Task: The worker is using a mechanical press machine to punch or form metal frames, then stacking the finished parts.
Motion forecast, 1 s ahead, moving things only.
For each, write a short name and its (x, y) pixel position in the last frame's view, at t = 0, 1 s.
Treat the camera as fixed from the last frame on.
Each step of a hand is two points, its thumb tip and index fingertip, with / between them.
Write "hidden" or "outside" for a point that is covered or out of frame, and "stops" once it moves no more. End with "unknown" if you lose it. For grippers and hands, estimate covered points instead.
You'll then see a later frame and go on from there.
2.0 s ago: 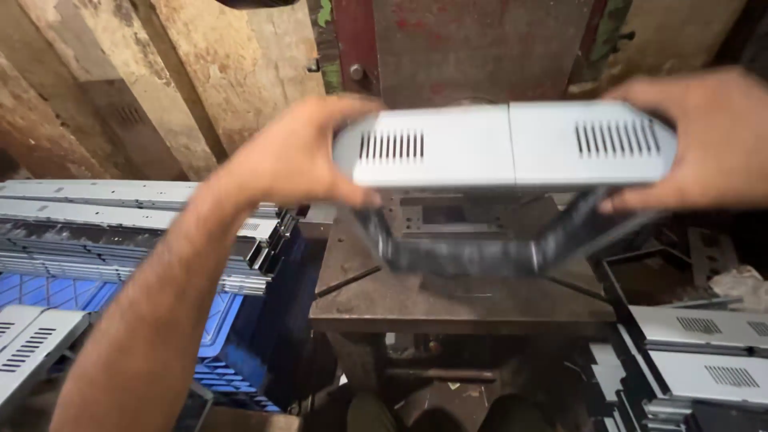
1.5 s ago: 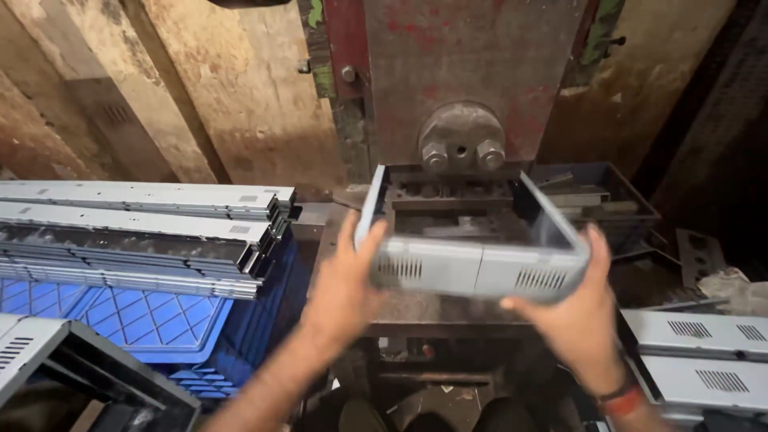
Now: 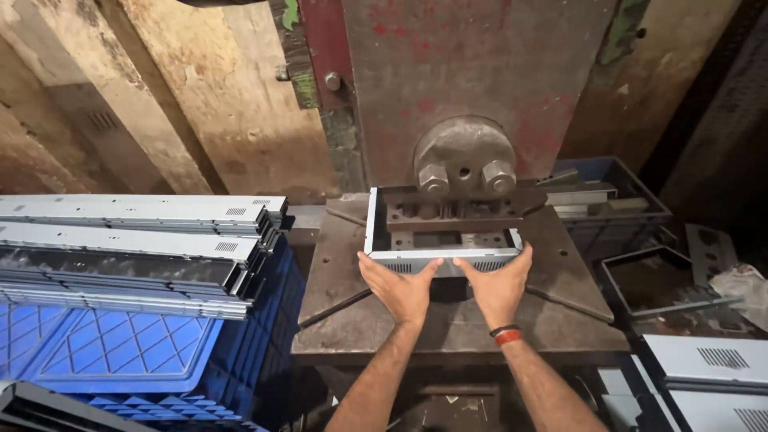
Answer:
left hand: (441, 260)/(358, 254) (360, 245)/(356, 234)
right hand: (457, 259)/(524, 240) (534, 247)/(520, 237)

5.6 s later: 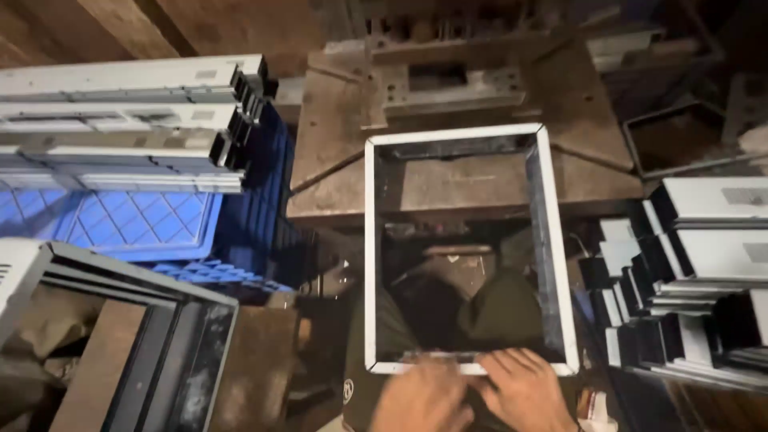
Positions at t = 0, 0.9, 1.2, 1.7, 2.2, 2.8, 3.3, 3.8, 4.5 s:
grey vented rectangular metal frame: (466, 250) (557, 114) outside (481, 49) (457, 100) (454, 92) (457, 85) (455, 84) (460, 96)
left hand: (465, 405)/(456, 356) (500, 37)/(468, 10) outside (440, 32)/(430, 5) (437, 133)/(432, 116) (443, 112)/(363, 108) (446, 108)/(366, 105) (443, 105)/(365, 104) (416, 110)/(365, 104)
right hand: (471, 380)/(479, 362) (586, 73)/(598, 42) outside (515, 34)/(523, 0) (461, 130)/(467, 109) (457, 108)/(554, 88) (457, 108)/(557, 84) (455, 101)/(555, 82) (499, 96)/(562, 81)

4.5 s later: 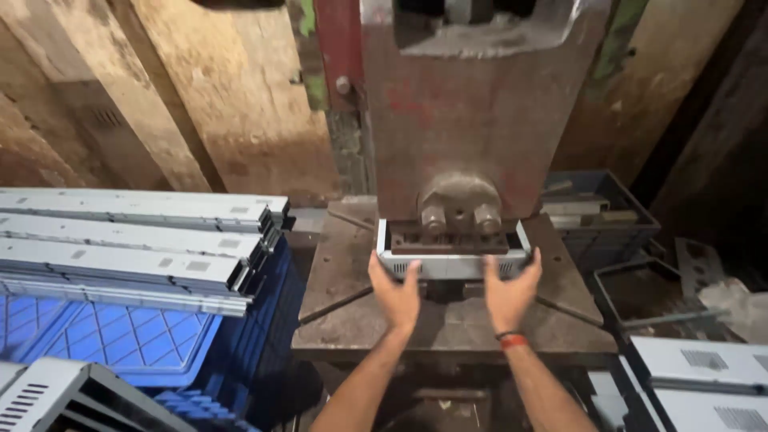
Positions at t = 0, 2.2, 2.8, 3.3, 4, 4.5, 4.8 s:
grey vented rectangular metal frame: (454, 256) (357, 314) (488, 340) (509, 242) (453, 280) (448, 265) (449, 266)
left hand: (415, 265)/(371, 253) (262, 334)/(257, 301) outside/(344, 271) (344, 279)/(351, 166) (424, 304)/(363, 278) (440, 283)/(365, 270) (446, 283)/(365, 274)
right hand: (488, 260)/(541, 253) (581, 403)/(578, 279) (650, 357)/(619, 253) (618, 293)/(647, 191) (486, 307)/(540, 284) (461, 283)/(533, 267) (462, 283)/(530, 268)

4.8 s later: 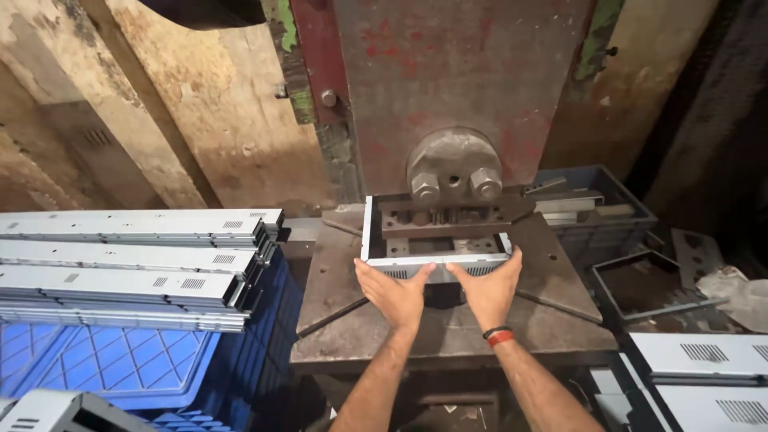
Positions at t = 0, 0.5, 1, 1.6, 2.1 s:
left hand: (435, 264)/(355, 260) (434, 264)/(352, 261) (434, 263)/(354, 261) (351, 247)/(353, 236) (357, 244)/(357, 223)
right hand: (450, 263)/(516, 244) (445, 262)/(510, 241) (445, 263)/(502, 241) (525, 246)/(514, 235) (487, 310)/(531, 250)

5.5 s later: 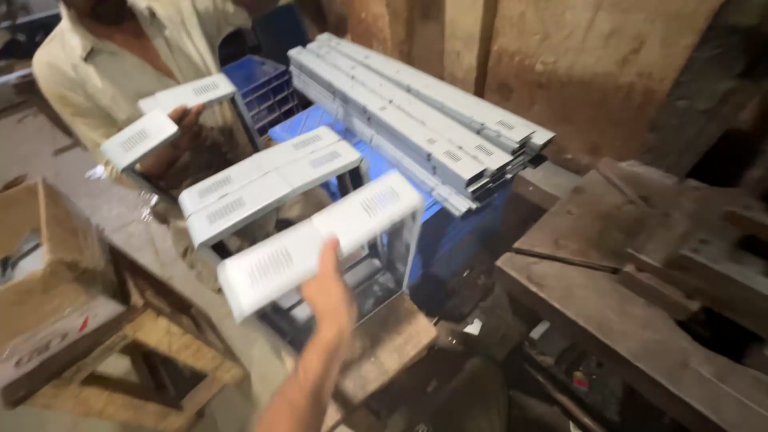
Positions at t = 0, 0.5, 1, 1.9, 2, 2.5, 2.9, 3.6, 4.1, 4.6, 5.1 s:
grey vented rectangular metal frame: (330, 270) (512, 391) (644, 431) outside outside outside outside (748, 293) (762, 290) (759, 293) (741, 304)

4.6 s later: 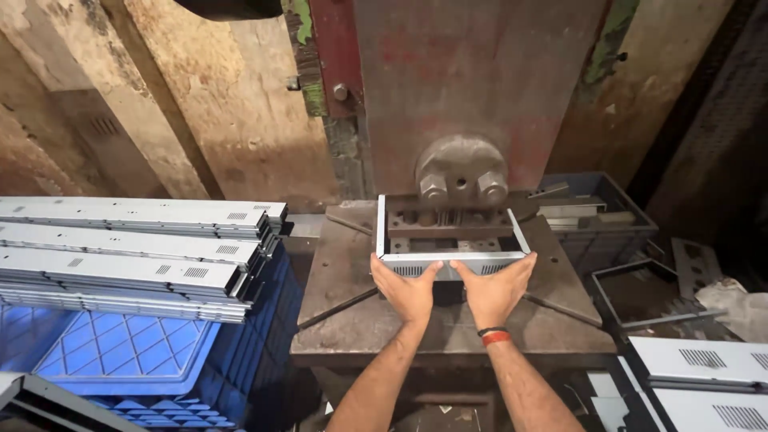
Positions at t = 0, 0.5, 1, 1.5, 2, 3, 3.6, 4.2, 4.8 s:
grey vented rectangular metal frame: (451, 246) (447, 258) (436, 261) (438, 272) (432, 276) (319, 429) outside (446, 264) (433, 301)
left hand: (441, 262)/(373, 253) (437, 265)/(368, 257) (362, 254)/(369, 252) unknown
right hand: (452, 261)/(535, 253) (450, 266)/(530, 258) (530, 271)/(535, 261) (536, 274)/(530, 257) (527, 300)/(525, 251) (488, 413)/(461, 318) (591, 418)/(544, 312) (538, 313)/(572, 215) (480, 318)/(520, 302)

